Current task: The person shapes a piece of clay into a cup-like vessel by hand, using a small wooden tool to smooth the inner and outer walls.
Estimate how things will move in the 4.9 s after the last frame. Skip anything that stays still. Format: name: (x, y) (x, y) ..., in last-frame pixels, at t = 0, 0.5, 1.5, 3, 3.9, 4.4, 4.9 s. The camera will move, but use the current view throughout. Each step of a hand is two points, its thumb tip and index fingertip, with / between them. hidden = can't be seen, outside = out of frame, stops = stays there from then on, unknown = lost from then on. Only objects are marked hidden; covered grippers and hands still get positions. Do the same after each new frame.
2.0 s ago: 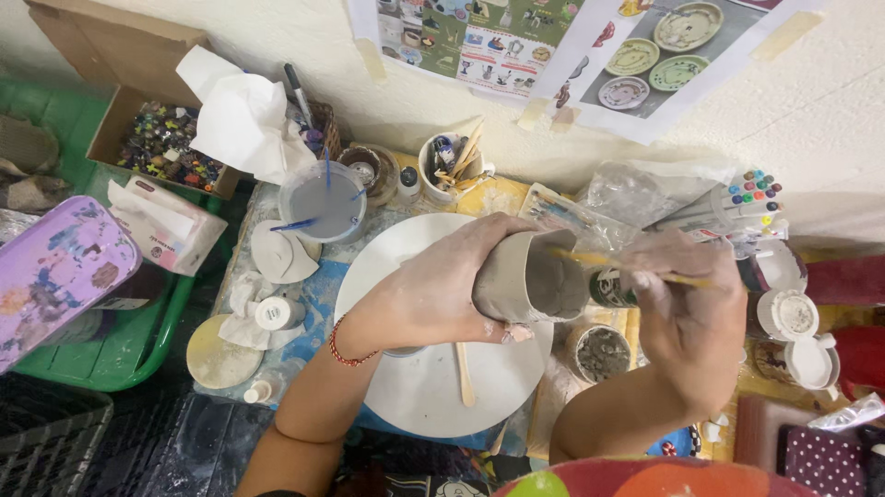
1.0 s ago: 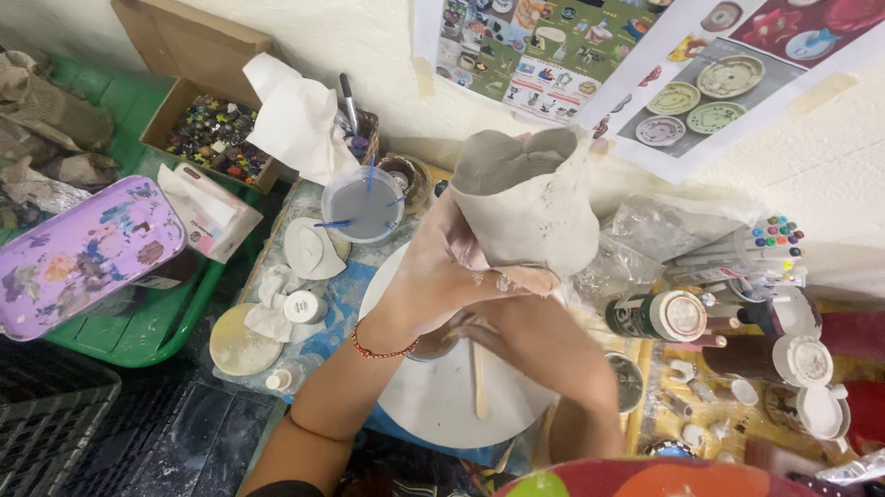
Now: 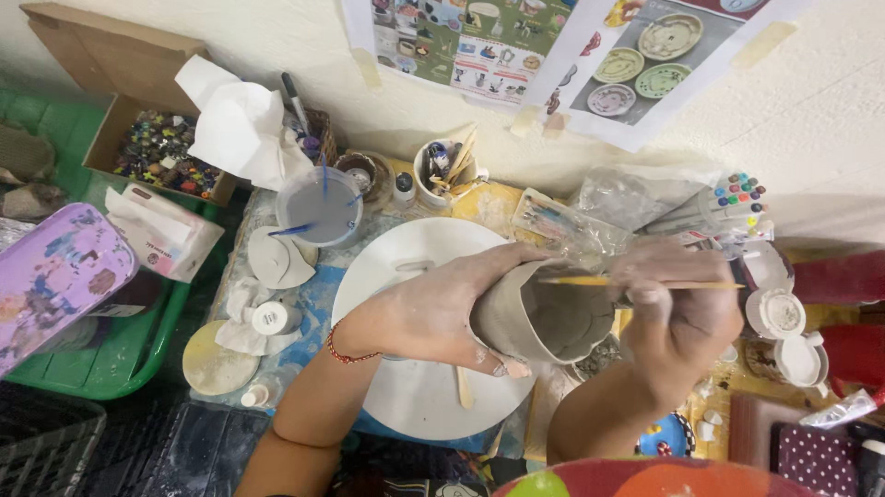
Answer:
gray clay cup: (543, 312) (542, 311) (540, 317) (536, 303) (533, 286) (479, 220) (501, 243)
yellow sculpting tool: (639, 283) (637, 278) (651, 280) (656, 273) (759, 260) (698, 252) (643, 244)
left hand: (516, 380)/(560, 262) (514, 374)/(560, 250) (506, 376)/(558, 256) (518, 375)/(564, 231) (518, 365)/(551, 228) (507, 293)/(471, 168) (502, 325)/(500, 183)
right hand: (652, 279)/(649, 278) (641, 270)/(638, 271) (660, 279)/(665, 266) (668, 268)/(662, 261) (799, 257)/(794, 238) (508, 288)/(513, 277) (688, 231)/(686, 228)

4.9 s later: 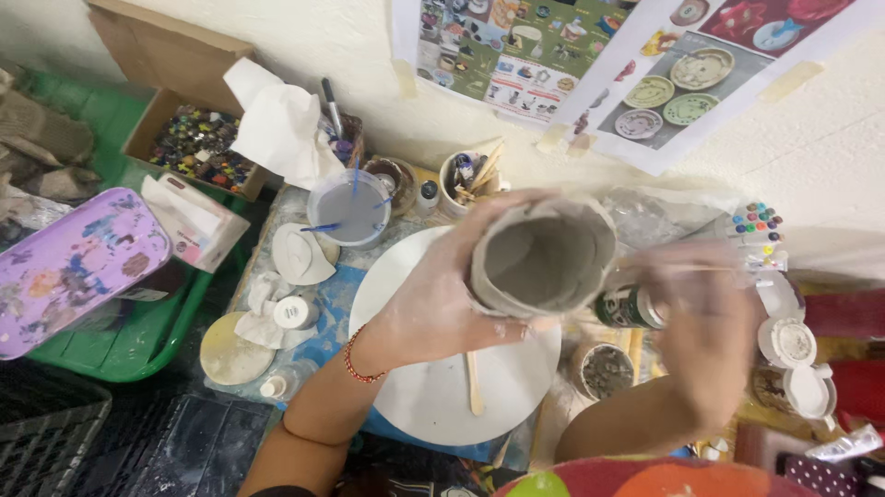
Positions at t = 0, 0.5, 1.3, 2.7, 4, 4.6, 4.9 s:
gray clay cup: (542, 257) (597, 340) (595, 327) (587, 330) (574, 304) (511, 226) (526, 241)
yellow sculpting tool: (678, 268) (709, 314) (730, 321) (707, 309) (758, 312) hidden hidden
left hand: (537, 337)/(545, 199) (574, 406)/(627, 283) (575, 397)/(611, 275) (557, 392)/(608, 273) (562, 376)/(586, 259) (547, 296)/(507, 177) (543, 304)/(517, 185)
right hand: (725, 258)/(722, 255) (728, 315)/(756, 309) (752, 313)/(792, 312) (721, 312)/(764, 303) (787, 297)/(824, 297) (467, 343)/(464, 318) (623, 285)/(618, 272)

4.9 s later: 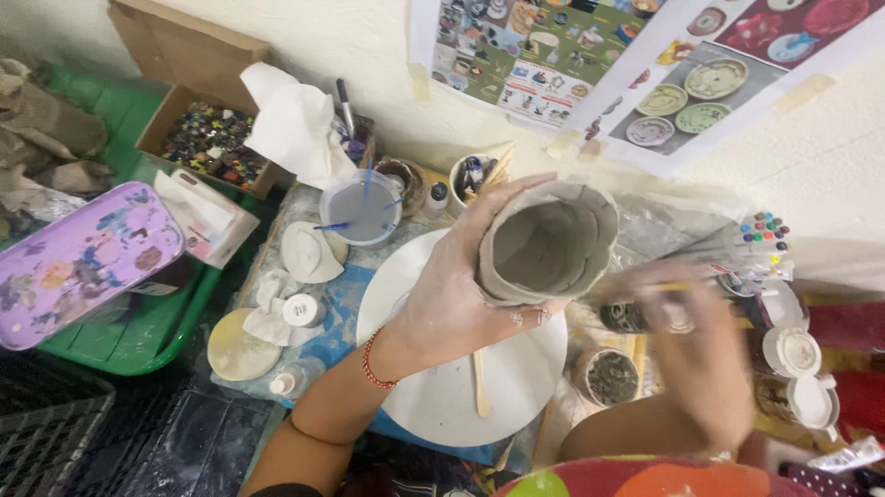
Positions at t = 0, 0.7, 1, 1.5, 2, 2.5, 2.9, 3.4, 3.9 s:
gray clay cup: (548, 244) (591, 317) (587, 312) (587, 321) (587, 315) (587, 312) (589, 320) (588, 317) (591, 305)
yellow sculpting tool: hidden (714, 304) (694, 308) (690, 314) (698, 314) (715, 308) (700, 315) (696, 321) (758, 314)
left hand: (563, 307)/(541, 189) (566, 385)/(598, 265) (555, 379)/(585, 261) (546, 388)/(577, 265) (556, 381)/(587, 263) (556, 378)/(585, 262) (552, 384)/(594, 267) (556, 378)/(594, 272) (579, 375)/(608, 254)
right hand: (638, 292)/(633, 280) (725, 305)/(761, 296) (706, 301)/(705, 291) (708, 307)/(732, 298) (715, 311)/(735, 301) (725, 302)/(756, 295) (720, 312)/(733, 302) (720, 315)/(733, 307) (781, 308)/(796, 304)

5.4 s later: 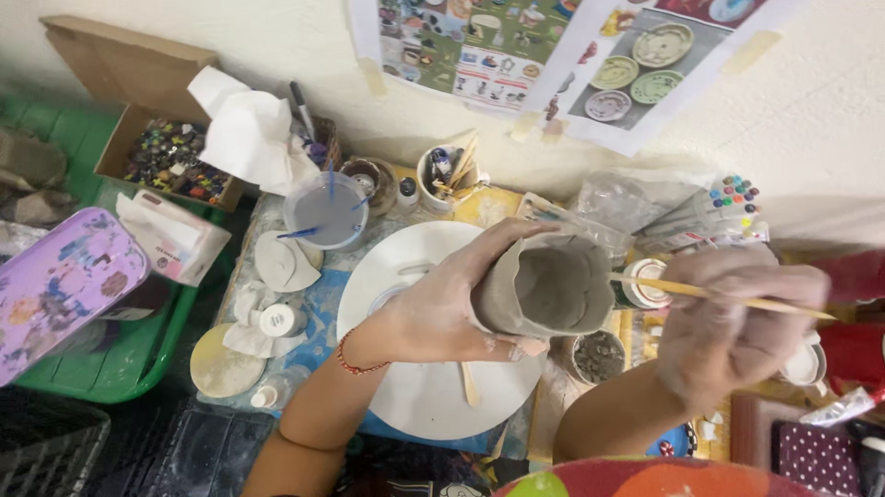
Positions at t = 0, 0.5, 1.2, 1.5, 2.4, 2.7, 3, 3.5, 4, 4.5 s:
gray clay cup: (543, 286) (551, 304) (545, 300) (544, 296) (544, 294) (544, 295) (545, 290) (540, 273) (427, 174) (456, 195)
yellow sculpting tool: (722, 295) (654, 283) (650, 278) (651, 279) (646, 279) (635, 276) (646, 277) (722, 267) hidden hidden
left hand: (529, 357)/(556, 230) (528, 372)/(565, 251) (529, 369)/(562, 247) (531, 367)/(562, 247) (533, 368)/(564, 239) (531, 367)/(569, 240) (530, 362)/(563, 234) (532, 350)/(549, 212) (482, 239)/(393, 129) (492, 270)/(426, 141)
right hand: (728, 288)/(740, 279) (648, 278)/(662, 271) (638, 272)/(649, 266) (649, 272)/(659, 272) (638, 264)/(652, 262) (631, 266)/(644, 260) (640, 267)/(661, 258) (729, 248)/(745, 251) (453, 333)/(447, 320) (507, 312)/(496, 294)

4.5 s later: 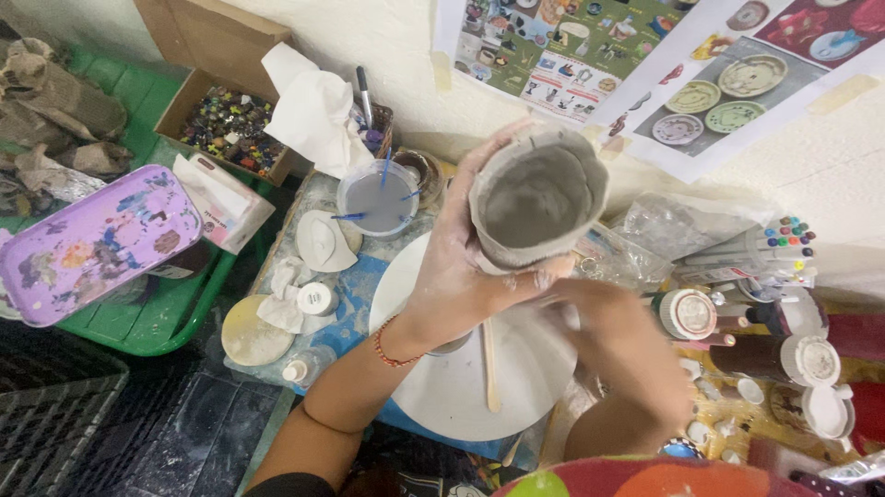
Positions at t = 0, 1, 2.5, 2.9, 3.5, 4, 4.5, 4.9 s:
gray clay cup: (538, 199) (618, 303) (614, 296) (610, 284) (562, 246) (614, 300) (638, 332) (635, 324)
yellow sculpting tool: hidden (735, 313) (733, 312) (803, 321) (809, 291) (813, 270) (738, 337) (758, 335)
left hand: (564, 278)/(515, 141) (602, 379)/(637, 248) (603, 373)/(635, 235) (597, 365)/(618, 216) (579, 323)/(542, 165) (605, 341)/(631, 231) (578, 329)/(677, 271) (583, 335)/(670, 261)
right hand: (550, 321)/(541, 302) (729, 301)/(748, 309) (727, 299)/(751, 304) (818, 310)/(843, 318) (499, 304)/(512, 246) (800, 275)/(816, 279) (756, 326)/(808, 342) (760, 325)/(812, 342)

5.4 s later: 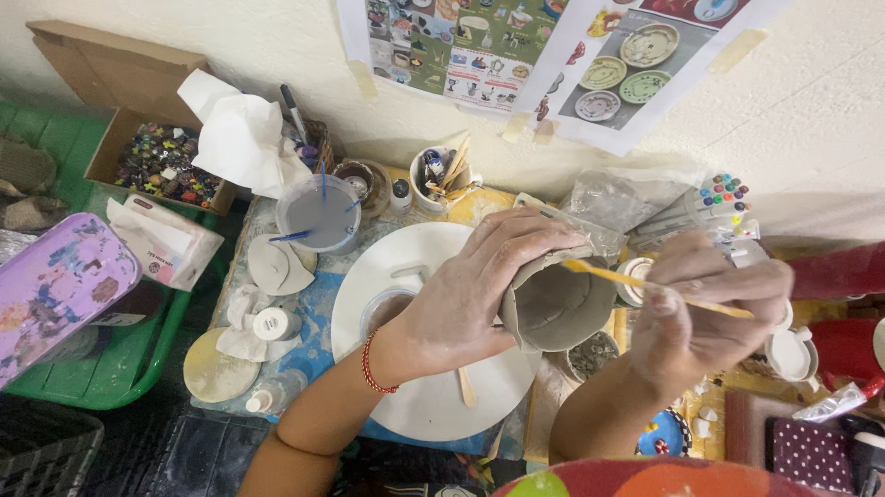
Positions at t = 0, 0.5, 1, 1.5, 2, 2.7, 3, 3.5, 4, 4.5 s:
gray clay cup: (557, 298) (552, 289) (550, 282) (549, 277) (547, 276) (547, 276) (546, 279) (544, 279) stops
yellow sculpting tool: (657, 289) (637, 289) (641, 289) (632, 288) (634, 283) (621, 277) (612, 281) (608, 286) (582, 284) (593, 283)
left hand: (524, 330)/(570, 237) (545, 340)/(565, 231) (542, 346)/(550, 220) (540, 336)/(548, 215) (541, 339)/(547, 214) (540, 338)/(548, 218) (538, 335)/(551, 219) (531, 334)/(553, 223) (527, 331)/(558, 230) (524, 335)/(554, 233)
right hand: (662, 282)/(707, 288) (646, 282)/(697, 293) (645, 275)/(694, 287) (632, 275)/(680, 288) (634, 271)/(682, 283) (621, 273)/(663, 281) (608, 276)/(646, 286) (615, 284)/(645, 292) (567, 284)/(594, 282) (584, 277)/(615, 282)

